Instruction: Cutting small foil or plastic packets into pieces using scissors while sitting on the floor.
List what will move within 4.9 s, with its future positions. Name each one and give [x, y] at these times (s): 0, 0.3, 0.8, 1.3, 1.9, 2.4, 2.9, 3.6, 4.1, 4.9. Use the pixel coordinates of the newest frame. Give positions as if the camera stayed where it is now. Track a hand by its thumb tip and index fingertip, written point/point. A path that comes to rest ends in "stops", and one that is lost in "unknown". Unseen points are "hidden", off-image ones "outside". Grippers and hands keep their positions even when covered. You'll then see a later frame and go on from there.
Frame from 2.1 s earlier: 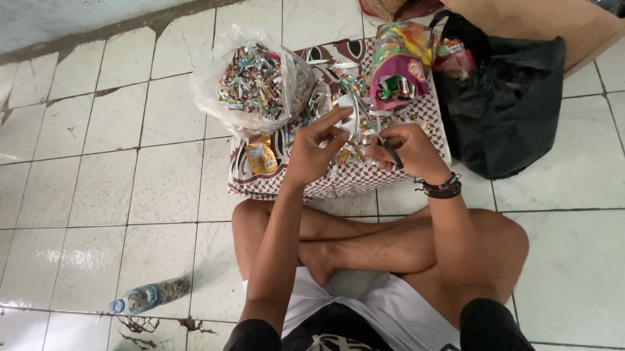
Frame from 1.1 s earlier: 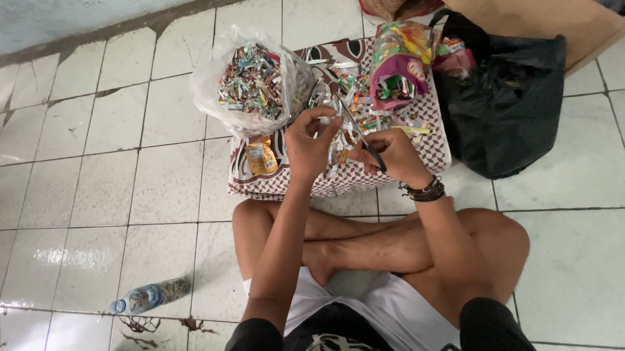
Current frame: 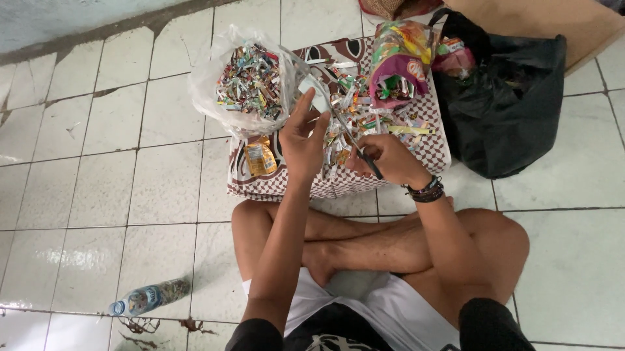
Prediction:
black-handled scissors: [353, 141] [354, 142] [356, 139] [358, 139] [360, 136] [362, 134] [367, 130] [368, 136] [373, 129] [358, 141]
small silver foil packet: [314, 93] [314, 93] [321, 99] [322, 99] [331, 109] [339, 114] [345, 121] [345, 120] [341, 119] [328, 98]
left hand: [326, 117]/[311, 92] [323, 118]/[309, 94] [331, 118]/[318, 94] [330, 121]/[314, 93] [336, 128]/[324, 95] [342, 131]/[327, 90] [350, 139]/[322, 92] [351, 137]/[324, 93] [344, 137]/[320, 99] [335, 114]/[317, 103]
right hand: [343, 163]/[346, 159] [344, 164]/[348, 160] [347, 157]/[348, 155] [349, 159]/[352, 157] [352, 157]/[354, 154] [354, 154]/[357, 149] [358, 147]/[360, 147] [361, 148]/[361, 156] [363, 143]/[366, 145] [349, 158]/[351, 156]

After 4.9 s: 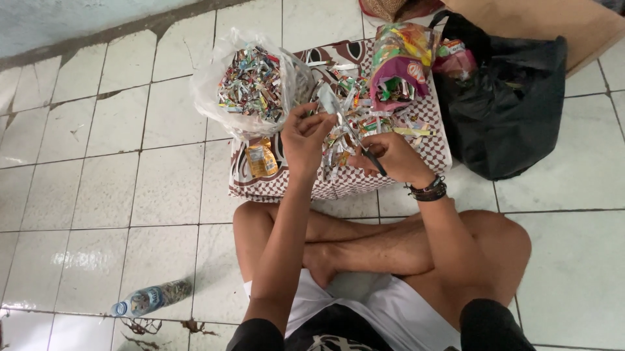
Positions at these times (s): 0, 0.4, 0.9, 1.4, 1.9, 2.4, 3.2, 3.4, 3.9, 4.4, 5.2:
black-handled scissors: [358, 142] [358, 143] [360, 141] [364, 141] [370, 137] [360, 144] [358, 143] [356, 144] [357, 144] [361, 143] [367, 135]
small silver foil packet: [328, 100] [324, 99] [324, 101] [331, 106] [348, 119] [321, 102] [324, 100] [321, 100] [322, 104] [330, 116] [322, 113]
left hand: [335, 116]/[317, 105] [334, 116]/[315, 107] [333, 117]/[313, 111] [337, 126]/[319, 115] [350, 135]/[335, 119] [329, 114]/[322, 112] [336, 117]/[322, 116] [336, 118]/[320, 116] [334, 123]/[312, 112] [342, 131]/[320, 109] [332, 128]/[317, 114]
right hand: [349, 160]/[352, 157] [348, 160]/[350, 157] [352, 160]/[355, 158] [354, 161]/[358, 155] [358, 154]/[362, 150] [349, 166]/[354, 157] [347, 163]/[353, 158] [346, 163]/[351, 159] [349, 163]/[351, 159] [352, 160]/[354, 158] [357, 153]/[361, 147]

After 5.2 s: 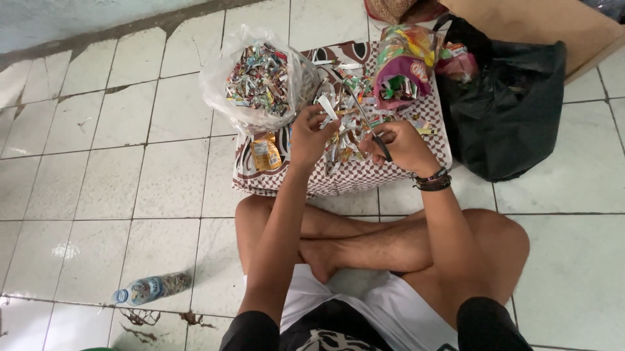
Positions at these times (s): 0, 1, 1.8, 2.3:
small silver foil packet: [328, 107] [327, 93] [328, 93] [333, 95]
left hand: [337, 122]/[323, 108] [335, 105]/[333, 100] [339, 107]/[330, 97] [344, 108]/[329, 99]
right hand: [361, 146]/[365, 141] [355, 152]/[361, 147] stops

